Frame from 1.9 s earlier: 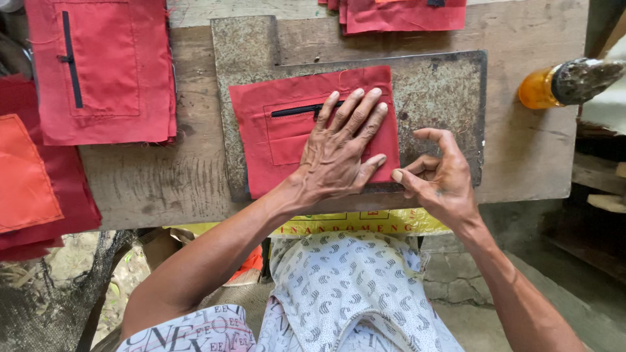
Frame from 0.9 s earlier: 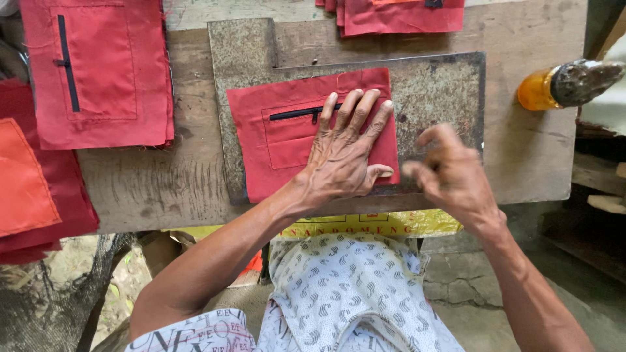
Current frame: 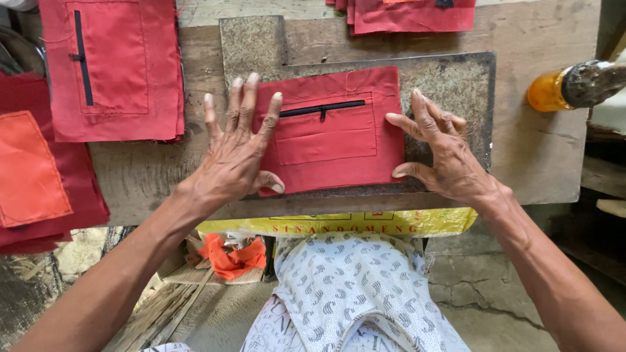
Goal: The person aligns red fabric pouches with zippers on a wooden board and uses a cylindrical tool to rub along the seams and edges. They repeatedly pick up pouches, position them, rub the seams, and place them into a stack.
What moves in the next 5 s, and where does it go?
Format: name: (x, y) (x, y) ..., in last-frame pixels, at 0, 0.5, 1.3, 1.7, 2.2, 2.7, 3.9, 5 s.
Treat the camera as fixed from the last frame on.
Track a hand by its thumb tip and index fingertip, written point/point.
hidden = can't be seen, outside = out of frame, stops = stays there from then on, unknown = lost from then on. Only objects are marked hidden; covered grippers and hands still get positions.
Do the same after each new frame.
amber bottle with dark crusted top: (573, 86) (573, 86) (361, 180) (287, 185) (363, 190) (328, 189) (250, 191) (227, 148)
left hand: (284, 193)/(278, 93) (503, 144)/(550, 29) (375, 190)/(369, 150) (316, 190)/(302, 154) (372, 202)/(375, 160) (343, 199)/(339, 162) (285, 191)/(254, 162) (264, 158)/(234, 123)
right hand: (396, 179)/(411, 101) (379, 182)/(381, 127) (384, 173)/(395, 95) (385, 173)/(396, 94) (386, 174)/(386, 104) (383, 174)/(400, 93) (301, 157)/(293, 110) (299, 164)/(286, 120)

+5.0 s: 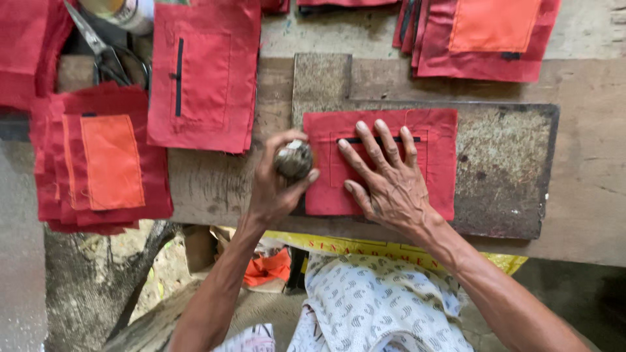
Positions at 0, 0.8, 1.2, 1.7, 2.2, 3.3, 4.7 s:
amber bottle with dark crusted top: (293, 160) (310, 116) (325, 107) (300, 122) (299, 122) (303, 158) (441, 194)
left hand: (317, 174)/(298, 139) (340, 134)/(332, 92) (347, 129)/(338, 86) (320, 141)/(307, 102) (325, 137)/(308, 102) (327, 175)/(307, 142) (445, 225)/(451, 157)
right hand: (347, 183)/(342, 142) (349, 181)/(366, 138) (359, 175)/(372, 144) (350, 181)/(355, 139) (352, 180)/(355, 139) (349, 179)/(353, 139) (500, 160)/(460, 113)

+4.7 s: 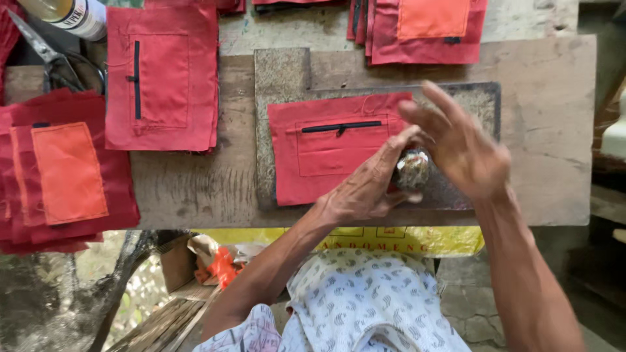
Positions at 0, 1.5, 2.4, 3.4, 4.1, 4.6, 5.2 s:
amber bottle with dark crusted top: (412, 169) (448, 86) (378, 87) (300, 87) (288, 88) (284, 94) (430, 114)
left hand: (417, 199)/(419, 131) (376, 173)/(383, 147) (380, 171)/(377, 148) (371, 170)/(368, 154) (373, 168)/(372, 159) (381, 169)/(374, 156) (362, 152)/(365, 135)
right hand: (462, 126)/(424, 88) (426, 118)/(446, 64) (380, 115)/(385, 67) (301, 115)/(288, 63) (292, 125)/(280, 75) (298, 120)/(282, 70) (424, 140)/(445, 90)

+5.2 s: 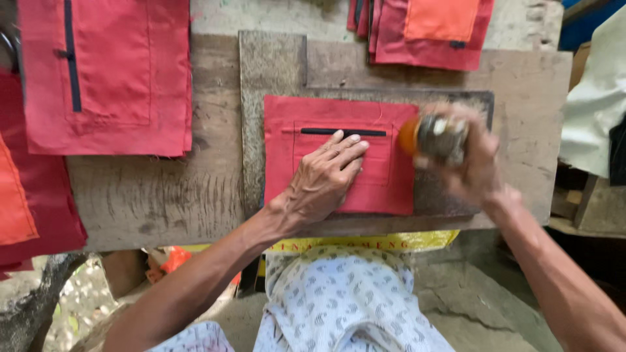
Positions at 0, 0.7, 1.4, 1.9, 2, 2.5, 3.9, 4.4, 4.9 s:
red zippered fabric pouch: (340, 155) (345, 155) (112, 52) stops
amber bottle with dark crusted top: (435, 137) (553, 89) (543, 63) (548, 68) (540, 57) stops
red zippered panel with orange pocket backing: (438, 20) (438, 20) (438, 20) outside outside outside (42, 284) (139, 264) (168, 269)
black wallet piece with orange flap: hidden hidden hidden hidden (517, 30) (517, 30) (355, 142) (353, 158) (353, 158)
left hand: (358, 167)/(362, 150) (309, 128)/(301, 107) (277, 66)/(291, 55) (433, 58)/(448, 49) (446, 12)/(447, 16) outside outside outside/(7, 261) (30, 289)/(61, 264)
right hand: (422, 159)/(449, 113) (519, 99)/(571, 70) (509, 69)/(605, 31) (503, 82)/(618, 37) (539, 84)/outside (459, 81)/(502, 44) (400, 124)/(440, 75) (412, 116)/(453, 82) (368, 68)/(376, 37)

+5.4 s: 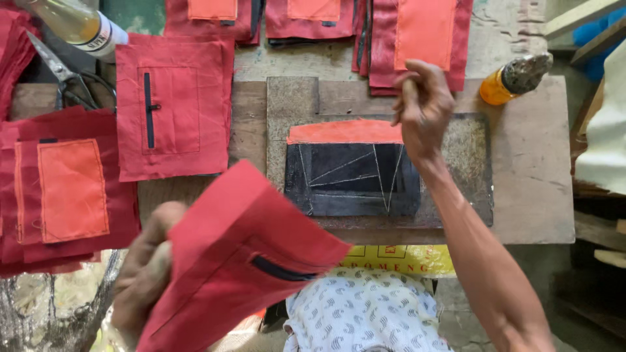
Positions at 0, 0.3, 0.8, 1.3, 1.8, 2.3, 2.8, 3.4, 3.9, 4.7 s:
red zippered panel with orange pocket backing: (240, 262) (335, 207) (361, 226) (355, 186) (350, 183) (350, 182) (352, 182) (351, 168) stops
left hand: (172, 243)/(185, 247) (243, 193)/(250, 170) (307, 221)/(295, 197) (297, 165)/(280, 145) (279, 152)/(268, 139) (287, 153)/(269, 135) (292, 152)/(272, 132) (288, 138)/(268, 115) stops
right hand: (398, 78)/(399, 61) (461, 165)/(378, 155) (407, 222)/(416, 177) (408, 164)/(432, 125) (425, 149)/(436, 124) (414, 157)/(435, 126) (411, 156)/(433, 125) (409, 140)/(432, 107) (406, 138)/(426, 106) (406, 139)/(426, 108)

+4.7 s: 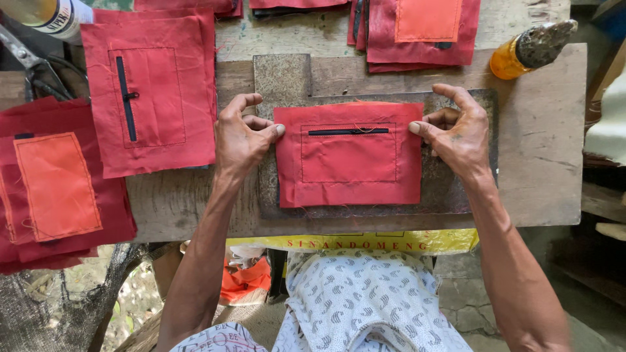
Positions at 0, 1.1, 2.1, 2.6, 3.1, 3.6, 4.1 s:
left hand: (280, 126)/(259, 96) (280, 129)/(263, 100) (283, 129)/(265, 101) (280, 130)/(265, 107) (282, 131)/(268, 112) (281, 131)/(269, 115) (281, 134)/(269, 119)
right hand: (410, 126)/(434, 88) (412, 126)/(434, 88) (413, 125)/(434, 85) (411, 123)/(430, 88) (408, 123)/(427, 91) (408, 123)/(426, 97) (406, 130)/(423, 107)

